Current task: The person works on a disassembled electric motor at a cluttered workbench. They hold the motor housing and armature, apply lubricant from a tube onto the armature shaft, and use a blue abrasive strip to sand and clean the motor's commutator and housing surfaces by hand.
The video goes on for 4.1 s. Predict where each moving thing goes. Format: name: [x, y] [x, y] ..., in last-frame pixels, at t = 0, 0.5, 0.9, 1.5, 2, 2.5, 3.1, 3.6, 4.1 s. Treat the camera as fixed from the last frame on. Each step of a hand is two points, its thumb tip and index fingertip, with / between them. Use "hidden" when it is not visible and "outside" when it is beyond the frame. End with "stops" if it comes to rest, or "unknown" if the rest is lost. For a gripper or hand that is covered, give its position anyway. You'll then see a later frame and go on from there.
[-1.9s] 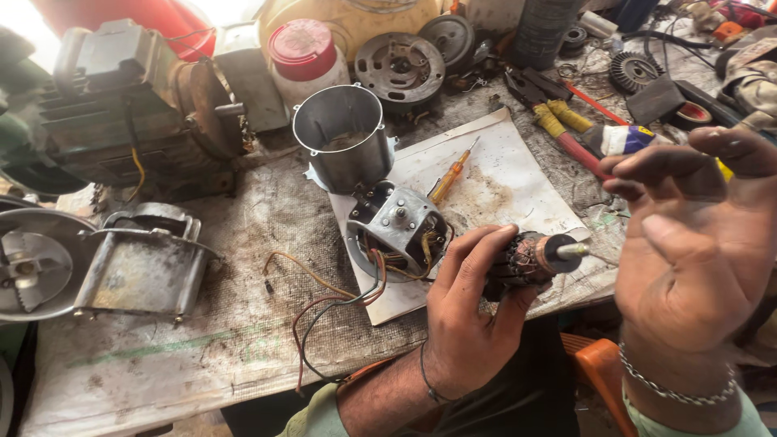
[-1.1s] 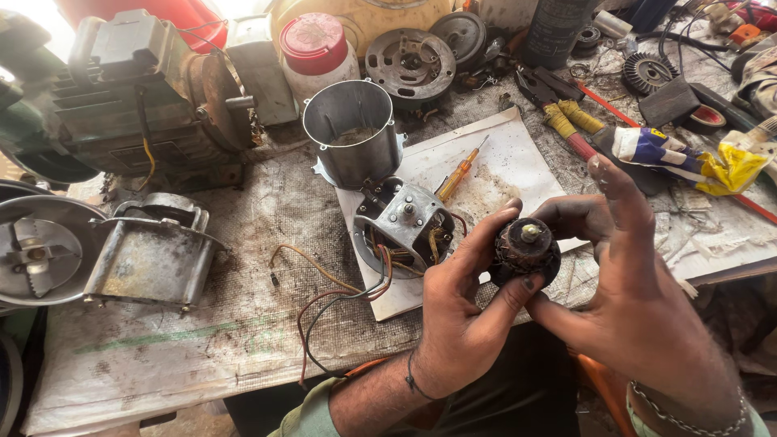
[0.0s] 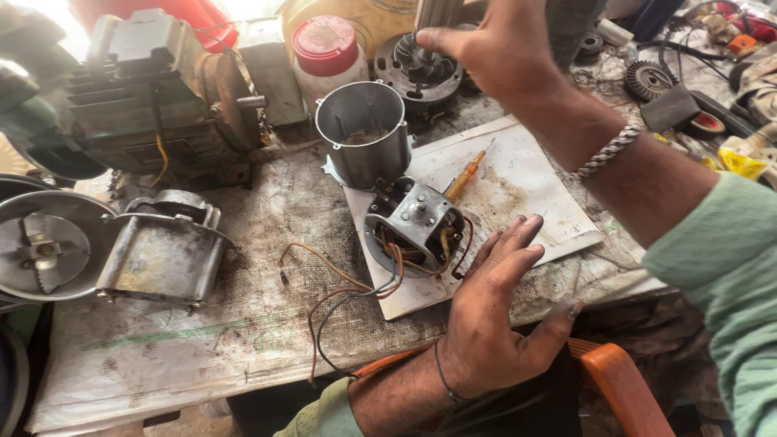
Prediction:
motor armature with shaft and fan: [429, 34] [416, 39] [389, 33] [428, 46] [468, 18] [469, 19] [467, 18] [373, 59] [363, 91]
left hand: [570, 308]/[531, 251] [579, 304]/[539, 248] [584, 303]/[544, 247] [568, 308]/[531, 254] [564, 300]/[526, 245] [565, 292]/[528, 239] [565, 291]/[529, 237] [561, 286]/[526, 235] [559, 287]/[522, 237]
right hand: [428, 40]/[447, 15] [405, 55]/outside [388, 67]/[411, 6] [415, 67]/outside [456, 27]/[475, 8] [457, 30]/[475, 16] [454, 25]/outside [354, 70]/[363, 46] [360, 125]/[381, 27]

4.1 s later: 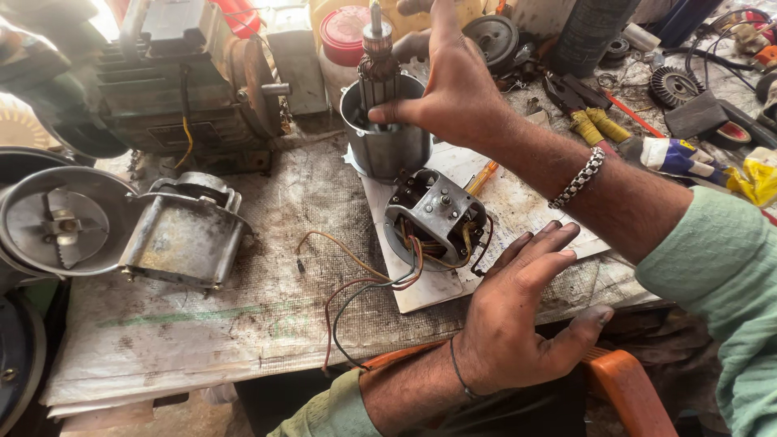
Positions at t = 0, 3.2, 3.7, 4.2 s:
motor armature with shaft and fan: [379, 75] hidden [514, 33] [524, 22]

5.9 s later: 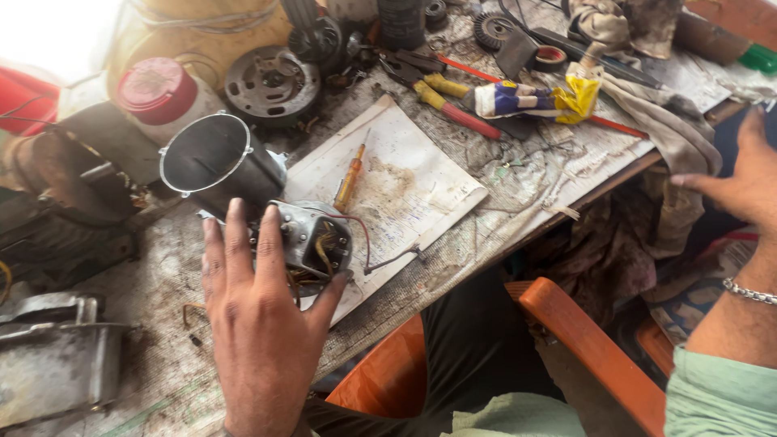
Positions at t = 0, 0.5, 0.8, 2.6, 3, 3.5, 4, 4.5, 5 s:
small motor assembly with metal bracket and wires: [303, 243] [303, 243] [303, 243] [316, 240] [321, 236] [339, 221] [349, 219] [371, 206] [373, 207]
blue-backed dark abrasive strip: [516, 127] [516, 127] [516, 127] [516, 127] [513, 103] [522, 94] [523, 94] [452, 161] [435, 179]
crumpled blue, white and yellow tube: [537, 101] [537, 101] [537, 101] [537, 101] [541, 71] [440, 82] stops
left hand: [340, 280]/[267, 208] [340, 299]/[265, 226] [348, 302]/[274, 227] [320, 296]/[220, 224] [324, 283]/[217, 212] [321, 270]/[242, 197] [322, 261]/[270, 208] [346, 242]/[281, 170] [351, 247]/[305, 191]
right hand: [675, 181]/[768, 114] [661, 231]/[665, 223] [668, 207]/[680, 214] unknown

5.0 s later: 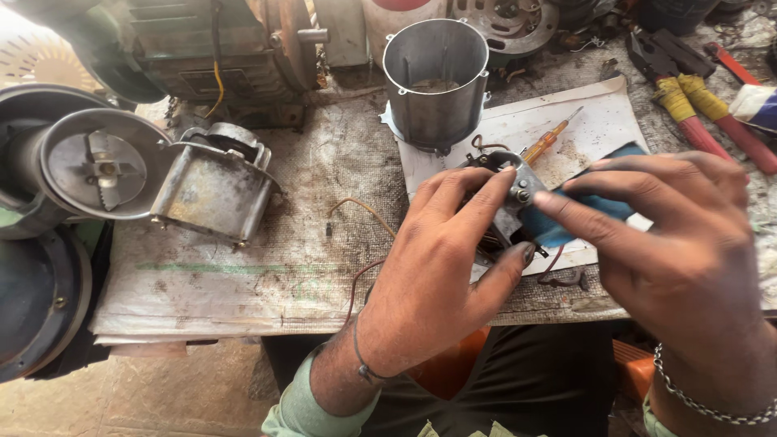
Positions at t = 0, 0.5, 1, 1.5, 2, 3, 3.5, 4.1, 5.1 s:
small motor assembly with metal bracket and wires: [510, 204] [513, 209] [513, 205] [518, 208] [508, 207] [519, 217] [525, 213] [528, 206] [527, 205]
blue-backed dark abrasive strip: [583, 204] [579, 215] [590, 228] [599, 213] [540, 191] [584, 212] [615, 236] [630, 234] [625, 229]
left hand: [518, 253]/[502, 164] [513, 257]/[511, 173] [518, 250]/[507, 169] [520, 254]/[514, 172] [507, 257]/[520, 179] [518, 264]/[539, 195] stops
right hand: [598, 221]/[549, 200] [589, 225]/[547, 214] [584, 244]/[544, 192] [575, 245]/[549, 182] [572, 238]/[547, 195] [590, 254]/[552, 212] [594, 252]/[562, 207] stops

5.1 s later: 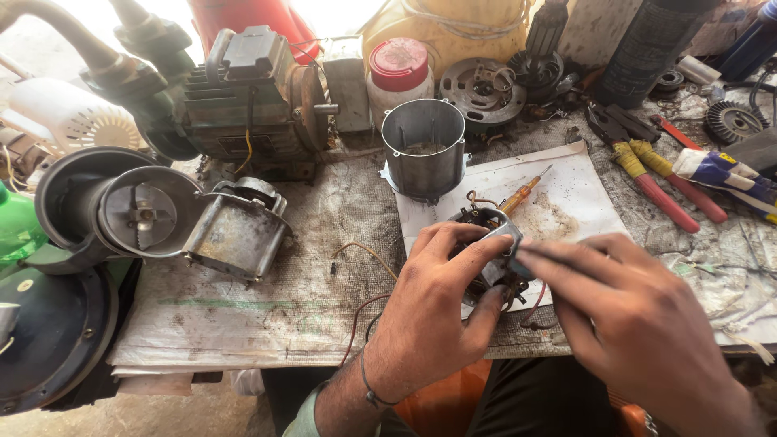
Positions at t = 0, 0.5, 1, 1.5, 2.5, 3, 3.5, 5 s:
blue-backed dark abrasive strip: [526, 260] [524, 259] [526, 248] [526, 253] [519, 266] [597, 263] [537, 267] [526, 264]
left hand: [495, 297]/[507, 239] [493, 296]/[507, 237] [496, 296]/[507, 237] [497, 295]/[505, 235] [492, 299]/[467, 195] [476, 279]/[471, 217] [480, 275]/[466, 186] [514, 296]/[492, 192]
right hand: [558, 294]/[527, 249] [554, 299]/[524, 254] [555, 297]/[527, 252] [551, 295]/[526, 251] [547, 311]/[514, 268] [597, 256]/[578, 224] [543, 303]/[516, 261] [559, 294]/[521, 258]

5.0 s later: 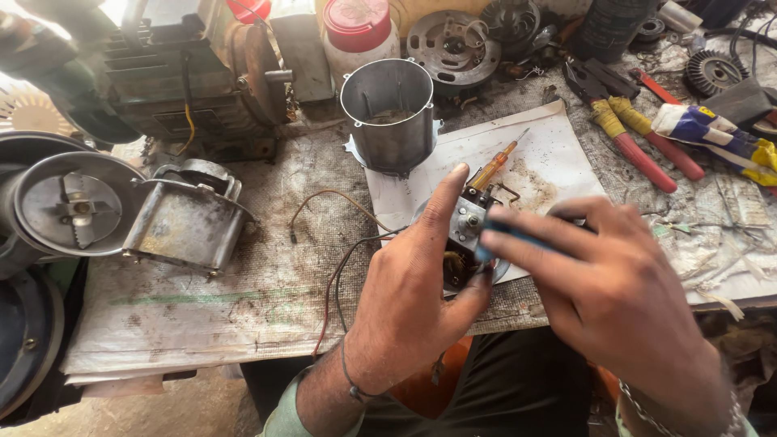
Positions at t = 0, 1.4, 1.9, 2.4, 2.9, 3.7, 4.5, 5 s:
small motor assembly with metal bracket and wires: [469, 233] [483, 254] [481, 253] [481, 246] stops
blue-backed dark abrasive strip: [494, 242] [518, 269] [517, 274] [510, 263] [494, 247] [502, 239] [500, 244] [501, 237]
left hand: [482, 278]/[453, 163] [492, 306]/[479, 177] [488, 301]/[475, 175] [504, 281]/[468, 173] [496, 267]/[435, 169] [502, 269]/[447, 172] [501, 271]/[454, 182] [501, 272]/[460, 183]
right hand: [530, 272]/[488, 235] [561, 291]/[511, 269] [547, 288]/[506, 264] [541, 288]/[504, 254] [537, 281]/[494, 241] [534, 260]/[494, 237] [547, 269]/[497, 241] [534, 278]/[505, 235]

